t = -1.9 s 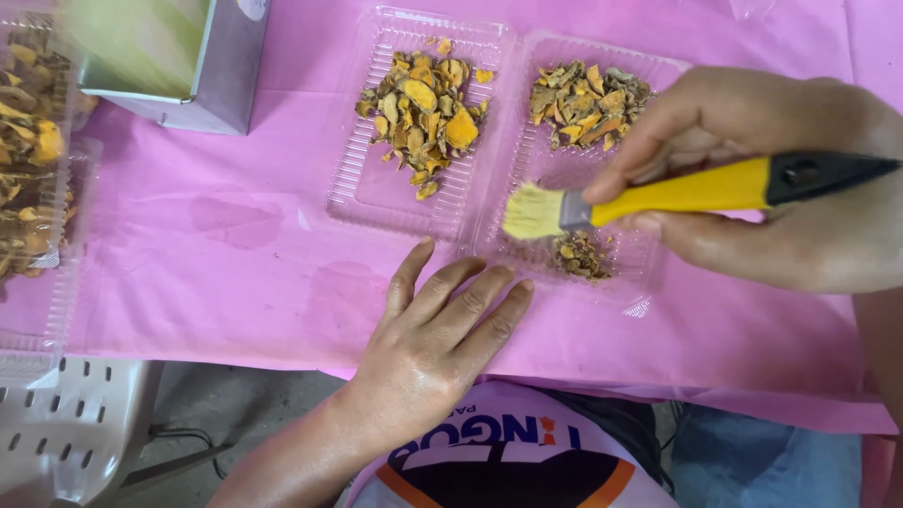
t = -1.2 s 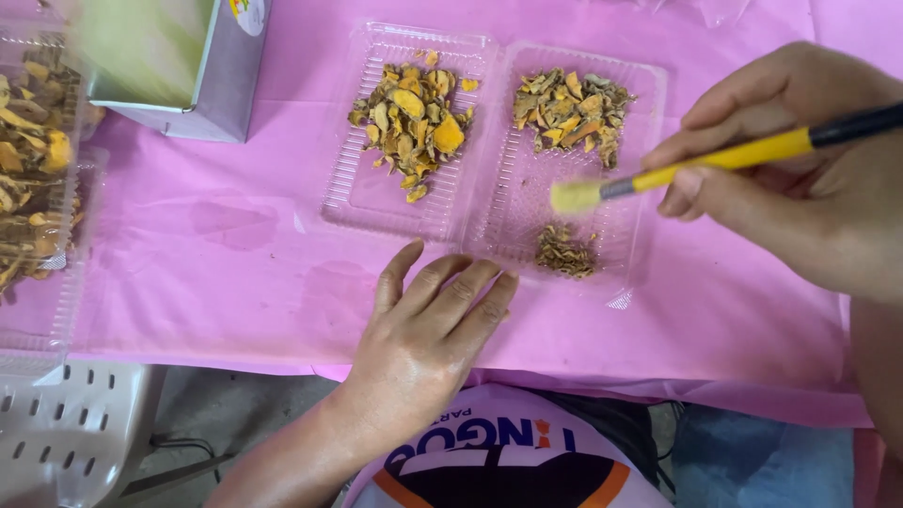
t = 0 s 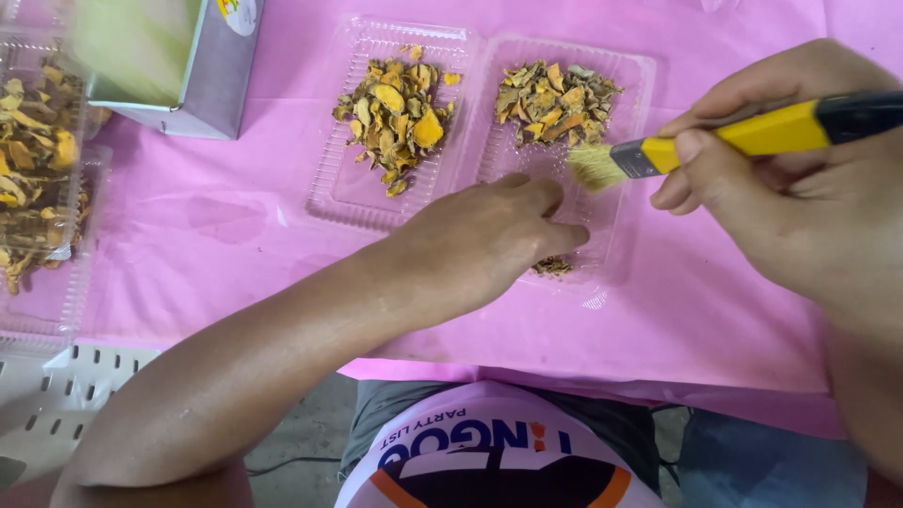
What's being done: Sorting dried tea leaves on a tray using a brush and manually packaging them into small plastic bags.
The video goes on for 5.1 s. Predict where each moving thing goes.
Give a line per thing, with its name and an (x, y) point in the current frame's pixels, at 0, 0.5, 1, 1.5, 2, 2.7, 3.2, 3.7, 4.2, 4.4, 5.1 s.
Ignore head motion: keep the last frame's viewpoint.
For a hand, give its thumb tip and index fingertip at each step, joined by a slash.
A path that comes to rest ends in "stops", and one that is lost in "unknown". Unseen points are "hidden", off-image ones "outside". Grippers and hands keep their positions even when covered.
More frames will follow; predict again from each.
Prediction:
yellow paintbrush with black tip: (741, 138) (712, 152) (706, 150) (713, 136) (716, 132) (725, 123) (745, 118) (723, 157) (745, 157) (739, 149) (725, 181)
pinch of dried leaf bits: (552, 262) (552, 262) (537, 258) (553, 259) (556, 253) (560, 251) (567, 247) (521, 181) (529, 173) (525, 156) (511, 138)
left hand: (522, 248)/(572, 245) (493, 234)/(523, 245) (497, 248)/(539, 268) (569, 264)/(533, 241) (522, 240)/(527, 252) (513, 241)/(531, 237) (545, 246)/(543, 257) (526, 208)/(543, 192) (534, 194)/(545, 184) (532, 185)/(545, 172) (512, 155)/(521, 140)
right hand: (688, 126)/(692, 111) (652, 142)/(653, 131) (646, 142)/(651, 130) (667, 126)/(671, 113) (664, 121)/(679, 116) (675, 112)/(680, 108) (684, 111)/(688, 97) (709, 142)/(697, 142) (732, 134)/(725, 138) (764, 134)/(747, 121) (689, 178)/(666, 182)

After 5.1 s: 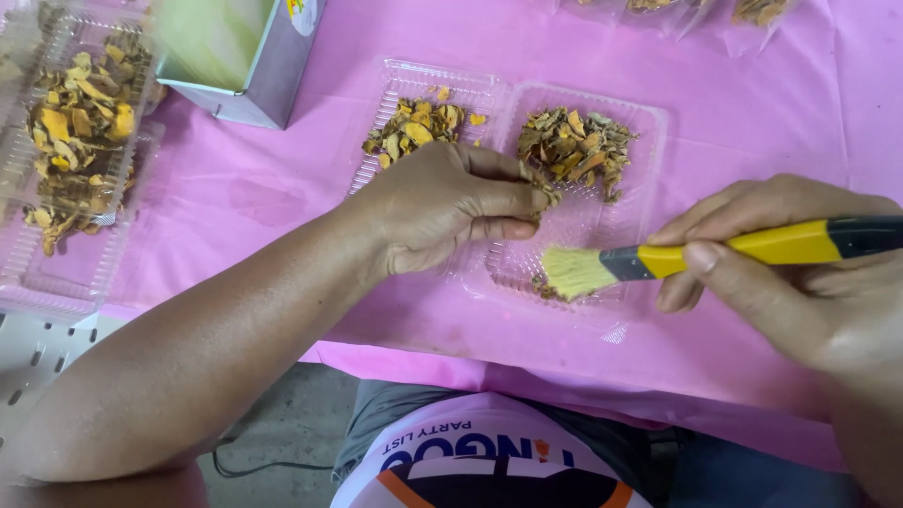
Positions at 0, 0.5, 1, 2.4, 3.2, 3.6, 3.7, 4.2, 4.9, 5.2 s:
yellow paintbrush with black tip: (734, 251) (816, 141) (799, 138) (759, 138) (752, 149) (750, 144) (753, 144) (765, 138) (779, 138) (784, 176)
pinch of dried leaf bits: (539, 186) (570, 101) (578, 119) hidden hidden hidden hidden hidden hidden hidden
pinch of dried leaf crumbs: (550, 288) (550, 288) (550, 288) (550, 288) (574, 289) (585, 278) (585, 277) (587, 273) (588, 267) (567, 190)
left hand: (539, 201)/(545, 185) (539, 107)/(563, 122) (513, 124)/(542, 110) (551, 285)/(591, 281) (513, 270)/(544, 296) (568, 294)/(541, 283) (563, 289)/(537, 285) (538, 278)/(534, 295) (556, 273)/(548, 275) (551, 207)/(572, 189)
right hand: (703, 246)/(681, 244) (874, 96)/(820, 109) (834, 111)/(795, 108) (723, 120)/(711, 121) (713, 127)/(706, 129) (710, 123)/(702, 128) (710, 123)/(702, 126) (719, 114)/(724, 119) (738, 118)/(731, 116) (838, 181)/(799, 150)

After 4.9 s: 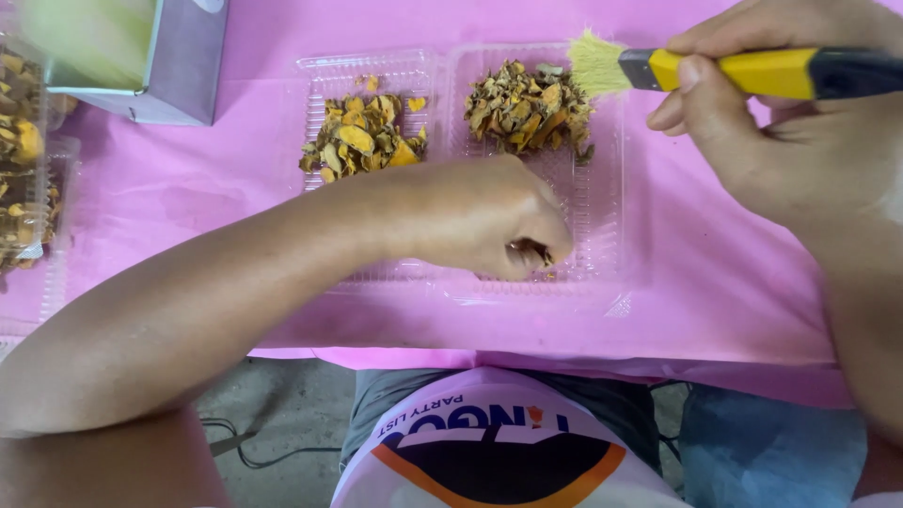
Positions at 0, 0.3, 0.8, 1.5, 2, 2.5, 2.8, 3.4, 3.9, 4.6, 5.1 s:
yellow paintbrush with black tip: (734, 72) (739, 126) (694, 173) (729, 149) (814, 20) (763, 39) (733, 55) (737, 66) (768, 75) (825, 33) (815, 25)
clear clamshell tray of dried leaves: (446, 172) (446, 172) (446, 172) (446, 172) (446, 172) (446, 172) (446, 172) (446, 172) (446, 172) (446, 172) (455, 190)
pinch of dried leaf crumbs: (536, 254) (500, 167) (482, 156) (502, 130) (525, 71) hidden hidden hidden hidden hidden hidden
left hand: (517, 251)/(506, 256) (497, 184)/(518, 159) (488, 139)/(492, 139) (504, 151)/(533, 120) (486, 86)/(505, 70) (528, 83)/(499, 82) (475, 241)/(432, 254) (475, 257)/(477, 263) (532, 46)/(543, 57) (359, 69)/(478, 37) (407, 103)/(455, 93)
right hand: (687, 54)/(678, 53) (796, 123)/(753, 87) (684, 157)/(674, 150) (751, 128)/(733, 109) outside outside (792, 18)/(748, 17) (770, 26)/(740, 29) (758, 43)/(746, 46) outside outside

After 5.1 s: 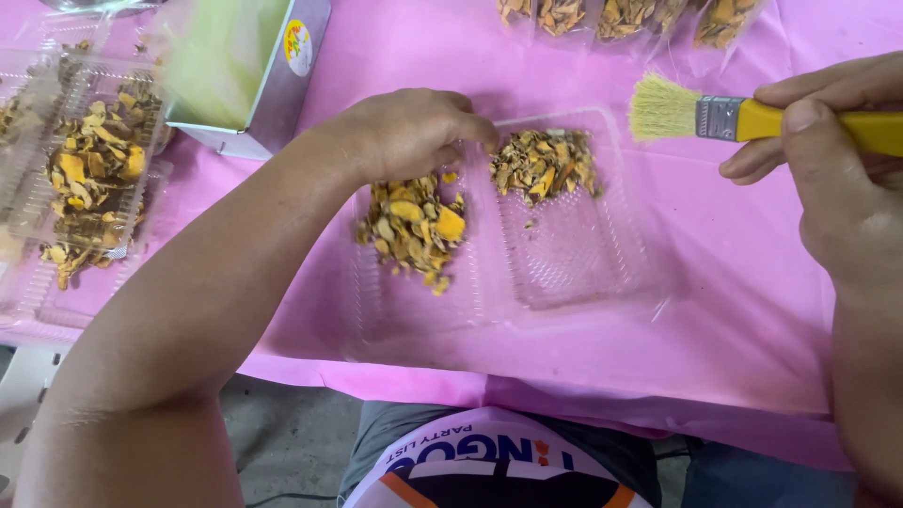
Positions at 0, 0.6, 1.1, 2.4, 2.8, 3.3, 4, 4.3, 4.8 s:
yellow paintbrush with black tip: (783, 123) (776, 116) (720, 165) (522, 155) (603, 171) (655, 187) (603, 221) stops
clear clamshell tray of dried leaves: (487, 230) (481, 242) (495, 270) (516, 195) (499, 198) (522, 187) (559, 192) stops
left hand: (454, 156)/(495, 152) (410, 278)/(389, 294) (348, 183)/(356, 179) (427, 239)/(429, 236) (392, 224)/(420, 212) (423, 104)/(449, 87) (437, 135)/(443, 120) (424, 136)/(435, 106) (363, 77)/(390, 120)
right hand: (808, 90)/(791, 101) (818, 94)/(787, 93) (731, 138)/(720, 145) (494, 175)/(482, 160) (573, 172)/(572, 153) (652, 223)/(633, 189) (576, 172)/(535, 151) (308, 38)/(280, 25) (294, 8)/(295, 25)

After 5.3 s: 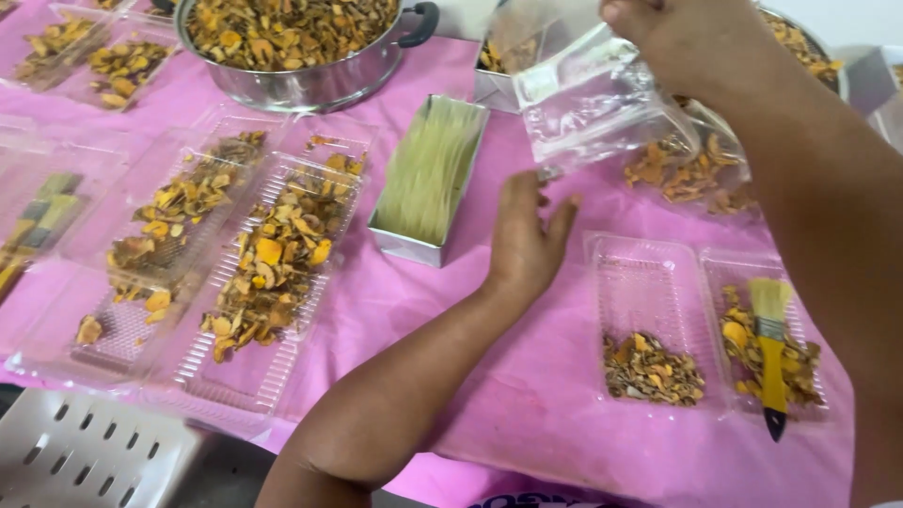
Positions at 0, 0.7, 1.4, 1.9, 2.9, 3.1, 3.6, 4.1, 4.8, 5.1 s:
small clear zip bag: (593, 102) (640, 264) (565, 229) (573, 231) (602, 274) (589, 268) (560, 260) (604, 272) (592, 265) (611, 277)
pinch of dried leaf pieces: hidden hidden hidden hidden hidden hidden hidden (628, 356) (658, 333) (667, 298)
left hand: (573, 200)/(553, 171) (629, 334)/(644, 199) (622, 304)/(598, 165) (637, 305)/(607, 177) (639, 340)/(635, 230) (635, 326)/(637, 236) (578, 320)/(596, 231) (606, 357)/(642, 233) (608, 335)/(632, 243) (633, 343)/(655, 252)
right hand: (606, 10)/(620, 33) (588, 196)/(557, 193) (656, 208)/(628, 197) (639, 241)/(621, 227) (628, 316)/(613, 314) (610, 311)/(602, 317) (678, 304)/(640, 281) (666, 367)/(615, 341) (674, 334)/(653, 320) (681, 301)/(669, 292)

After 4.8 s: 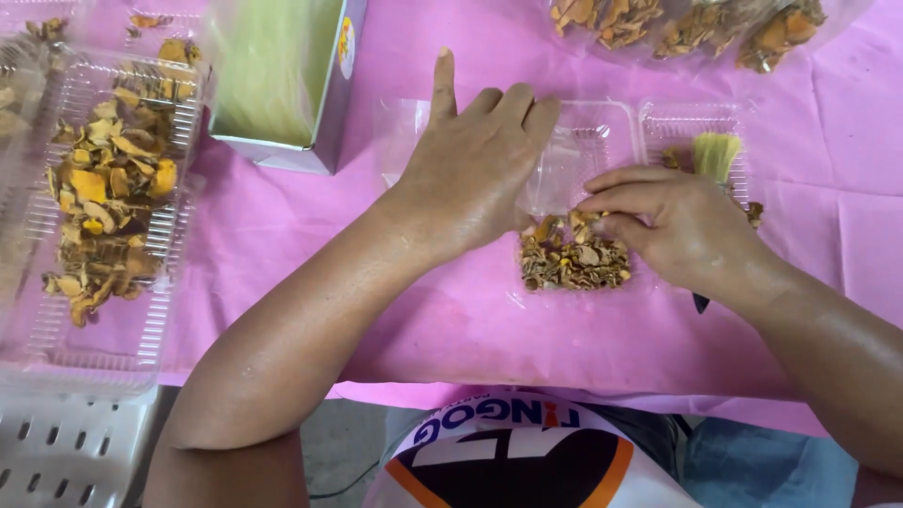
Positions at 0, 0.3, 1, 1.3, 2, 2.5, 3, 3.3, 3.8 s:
small clear zip bag: (501, 152) (526, 164) (564, 117) (512, 44) (457, 88) (459, 99) (477, 110) (493, 120) (489, 120)
pinch of dried leaf pieces: (584, 222) (591, 180) (520, 120) (484, 90) (384, 113) (388, 123) hidden hidden hidden
pinch of dried leaf pieces: hidden hidden hidden hidden (550, 243) (540, 245) (540, 261) (537, 262) (555, 239)
left hand: (529, 233)/(544, 116) (556, 238)/(574, 124) (620, 190)/(560, 30) (582, 103)/outside (530, 146)/outside (521, 165)/(513, 29) (529, 181)/(529, 52) (539, 194)/(537, 58) (528, 184)/(538, 55)
right hand: (601, 221)/(579, 207) (607, 182)/(593, 172) (636, 82)/(617, 66) (648, 133)/(626, 117) (586, 202)/(571, 208) (547, 269)/(523, 218) (543, 274)/(520, 243) (543, 281)/(518, 249) (561, 250)/(537, 228)

